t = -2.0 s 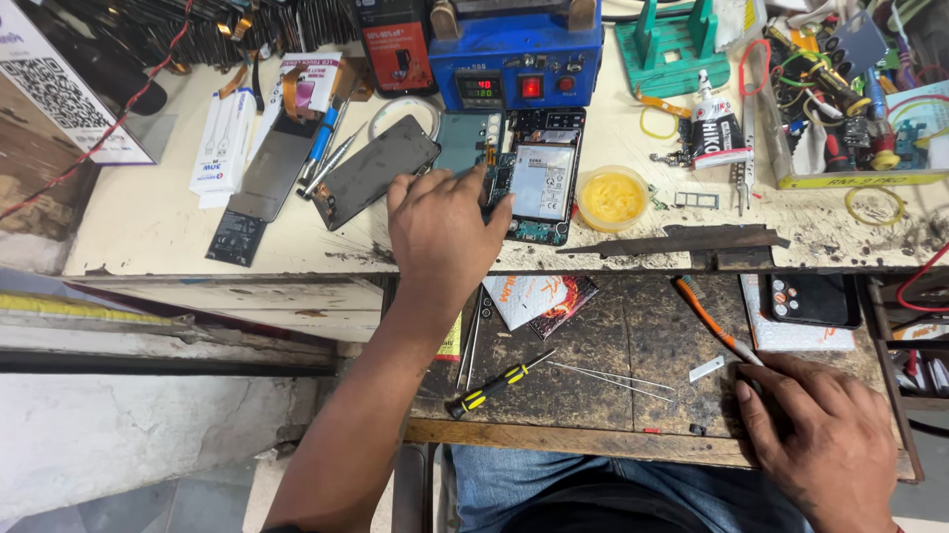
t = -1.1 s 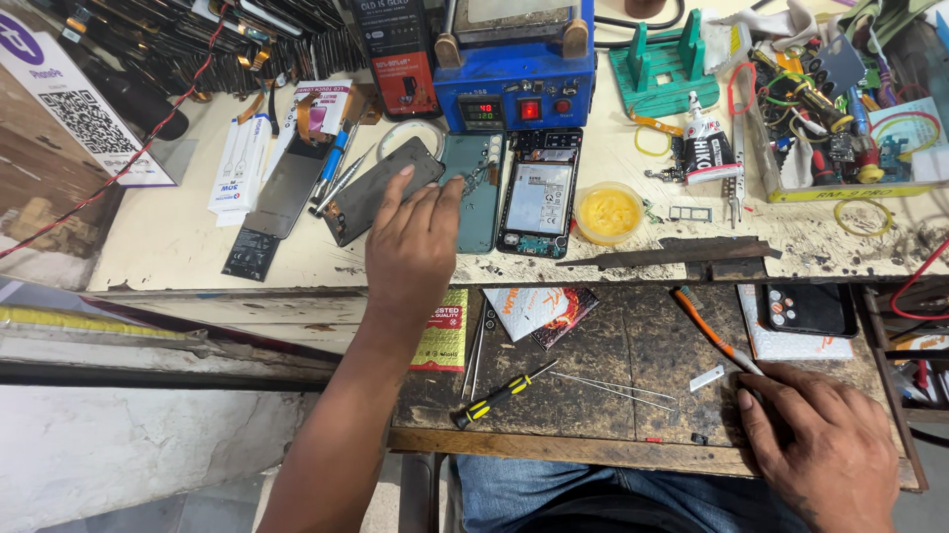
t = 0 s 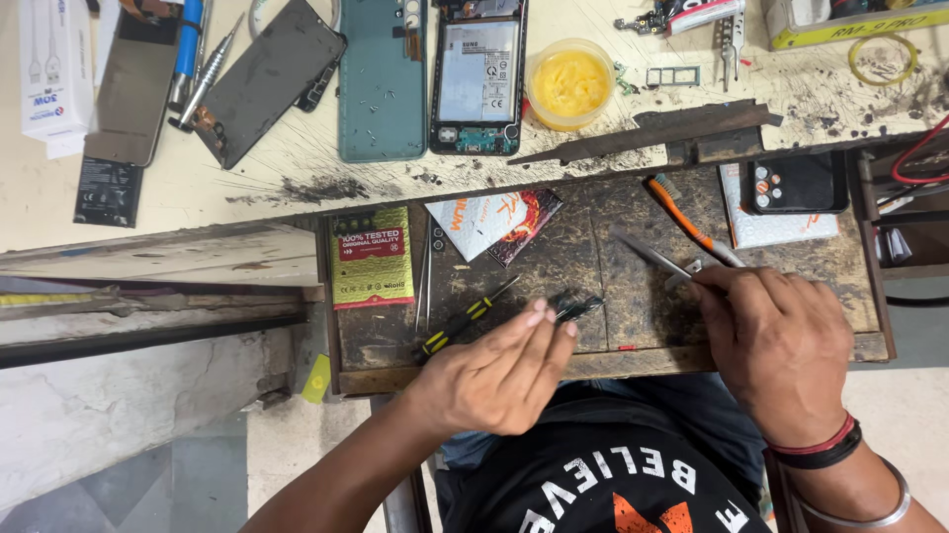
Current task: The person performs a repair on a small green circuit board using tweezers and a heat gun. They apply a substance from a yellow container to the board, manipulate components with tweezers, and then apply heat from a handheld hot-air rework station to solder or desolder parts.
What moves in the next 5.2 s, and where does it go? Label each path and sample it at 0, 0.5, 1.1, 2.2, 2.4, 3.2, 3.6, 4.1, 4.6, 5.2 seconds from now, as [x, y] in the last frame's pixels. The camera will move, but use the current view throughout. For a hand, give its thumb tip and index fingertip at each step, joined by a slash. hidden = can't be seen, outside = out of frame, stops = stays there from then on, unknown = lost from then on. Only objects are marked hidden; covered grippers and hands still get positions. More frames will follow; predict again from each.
small green circuit board: [572, 306] [595, 286] [597, 300] [593, 298] [595, 304] [592, 296] [597, 288] [593, 291] [586, 297] [601, 279]
long steel tweezers: [675, 269] [712, 269] [770, 301] [737, 320] [729, 330] [746, 301] [754, 300] [730, 318] [729, 326] [751, 329]
left hand: [566, 334]/[571, 315] [578, 336]/[583, 296] [586, 340]/[625, 258] [593, 318]/[600, 268] [587, 314]/[593, 271] [579, 328]/[604, 258] [574, 338]/[616, 246] [573, 334]/[611, 250] [570, 336]/[604, 252] [587, 299]/[596, 263]
right hand: [695, 283]/[711, 278] [728, 294]/[739, 278] [701, 308]/[707, 296] [705, 304]/[710, 294] [692, 307]/[693, 300] [695, 285]/[695, 272] [706, 282]/[707, 266] [689, 295]/[686, 280] [685, 303]/[684, 287] [702, 297]/[706, 282]

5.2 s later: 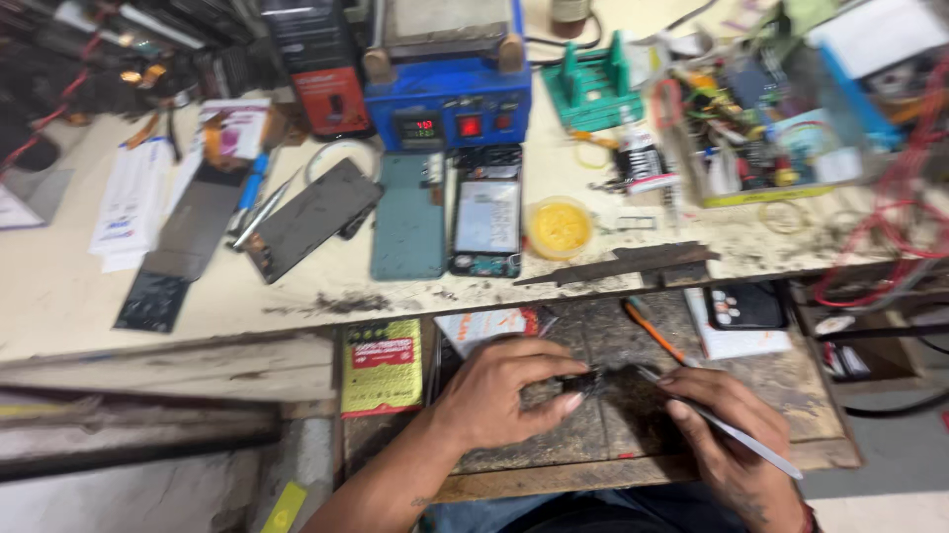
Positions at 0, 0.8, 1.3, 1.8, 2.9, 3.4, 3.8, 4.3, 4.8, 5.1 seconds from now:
small green circuit board: [584, 383] [565, 412] [566, 407] [567, 402] [575, 424] stops
long steel tweezers: [722, 423] [698, 447] [677, 443] [682, 443] [667, 447] [659, 449] stops
left hand: [574, 403]/[578, 369] [559, 386]/[565, 382] [560, 394]/[568, 375] [560, 402]/[568, 369] [567, 459]/[575, 381] stops
right hand: [674, 399]/[675, 384] [643, 430]/[647, 413] [621, 432]/[627, 414] [626, 434]/[631, 412] [615, 443]/[619, 421] [609, 445]/[612, 423] stops

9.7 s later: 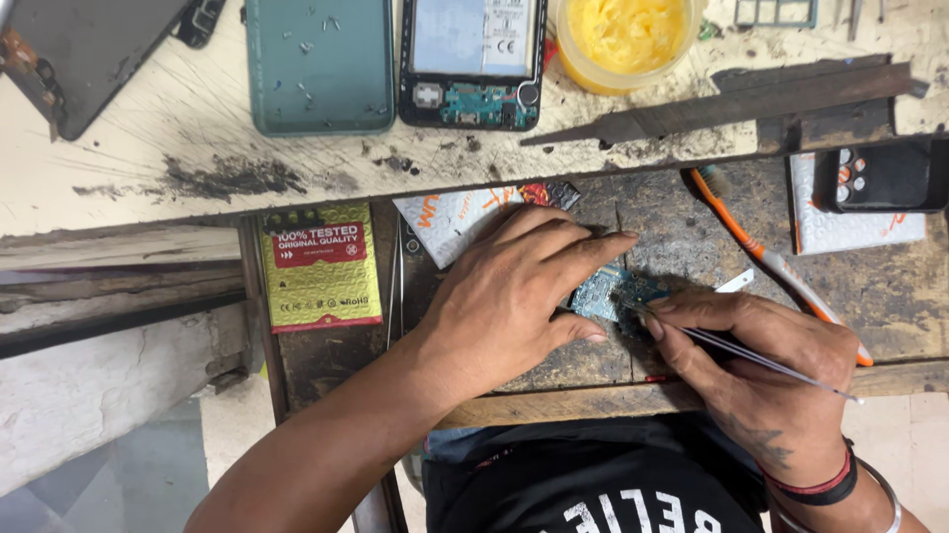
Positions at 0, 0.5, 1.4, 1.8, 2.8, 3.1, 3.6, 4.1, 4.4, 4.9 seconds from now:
small green circuit board: [614, 298] [614, 298] [614, 299] [613, 298] [644, 323] [622, 312] [608, 295] [608, 290] [615, 295] [618, 286]
long steel tweezers: [738, 352] [718, 353] [718, 352] [722, 348] [618, 366] [550, 303] [559, 264] [559, 290] [599, 272] outside
left hand: [601, 345]/[629, 236] [603, 346]/[633, 235] [600, 346]/[634, 236] [602, 345]/[636, 233] [661, 417]/[679, 353] [584, 308]/[574, 310] [597, 297]/[570, 264] [612, 317]/[604, 286] [608, 300]/[599, 222] [575, 182]/[567, 122]
right hand: [659, 324]/[670, 309] [646, 331]/[656, 309] [639, 331]/[650, 308] [640, 327]/[649, 304] [617, 391]/[648, 365] [634, 366]/[623, 303] [614, 342]/[632, 285] [623, 331]/[646, 278] [649, 284]/[660, 252] outside

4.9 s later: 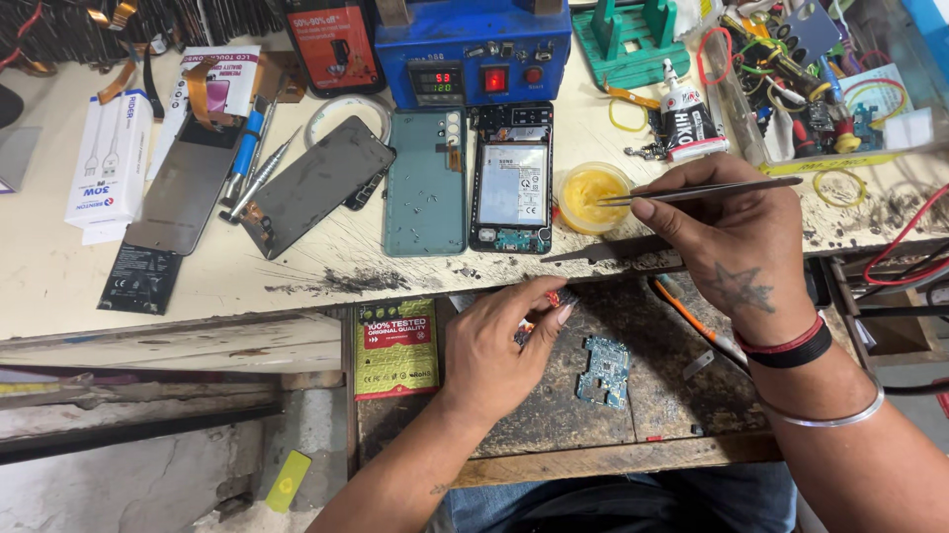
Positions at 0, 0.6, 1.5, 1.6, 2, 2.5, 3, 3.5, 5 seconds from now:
small green circuit board: [603, 372] [603, 372] [603, 372] [603, 372] [589, 395] [587, 401] stops
long steel tweezers: [700, 191] [686, 189] [723, 205] [740, 244] [716, 426] [683, 449] [660, 439] [653, 447] [654, 448]
left hand: [566, 310]/[558, 279] [562, 303]/[560, 279] [566, 312]/[563, 295] [582, 334]/[577, 309] [595, 444]/[604, 349] [587, 449]/[598, 356] stops
right hand: [642, 204]/[655, 188] [631, 201]/[643, 192] [660, 212]/[682, 205] [681, 251]/[703, 253] [670, 413]/[684, 408] [645, 428]/[650, 423] [632, 427]/[634, 420] [630, 443]/[622, 422] [630, 452]/[621, 422]

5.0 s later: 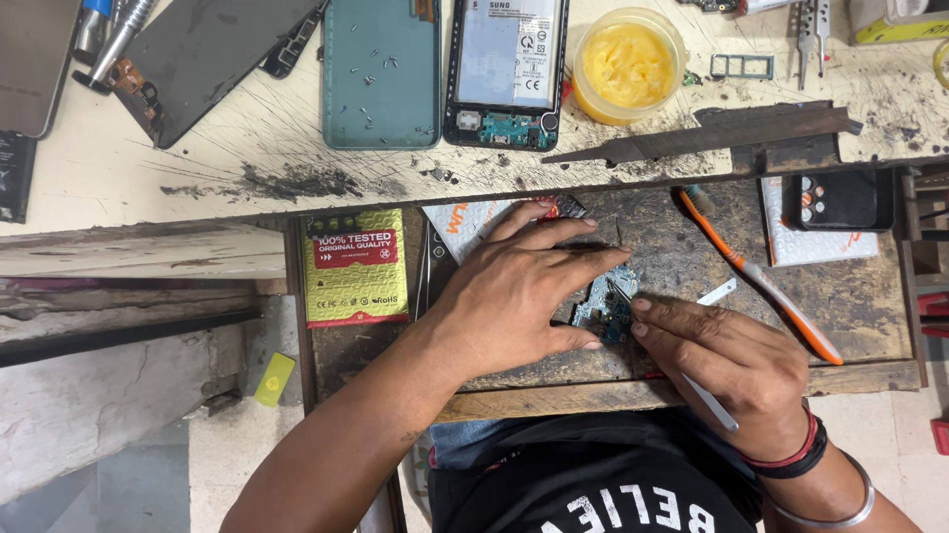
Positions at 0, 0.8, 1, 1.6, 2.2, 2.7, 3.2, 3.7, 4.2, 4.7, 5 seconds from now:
small green circuit board: [605, 305] [625, 304] [628, 299] [628, 301] [612, 307] stops
long steel tweezers: [675, 357] [719, 354] [721, 361] [701, 331] [683, 305] stops
left hand: [593, 350]/[626, 251] [621, 326]/[638, 294] [619, 321]/[630, 311] [637, 320]/[635, 305] [601, 359]/[630, 240] stops
right hand: [644, 358]/[641, 328] [660, 332]/[675, 319] [654, 343]/[671, 323] [693, 338]/[664, 305] [685, 316]/[666, 288] [677, 314]/[661, 289] [678, 317]/[661, 289] [680, 316]/[664, 293] [673, 318]/[662, 295] [676, 317]/[659, 295] [685, 318]/[662, 292]

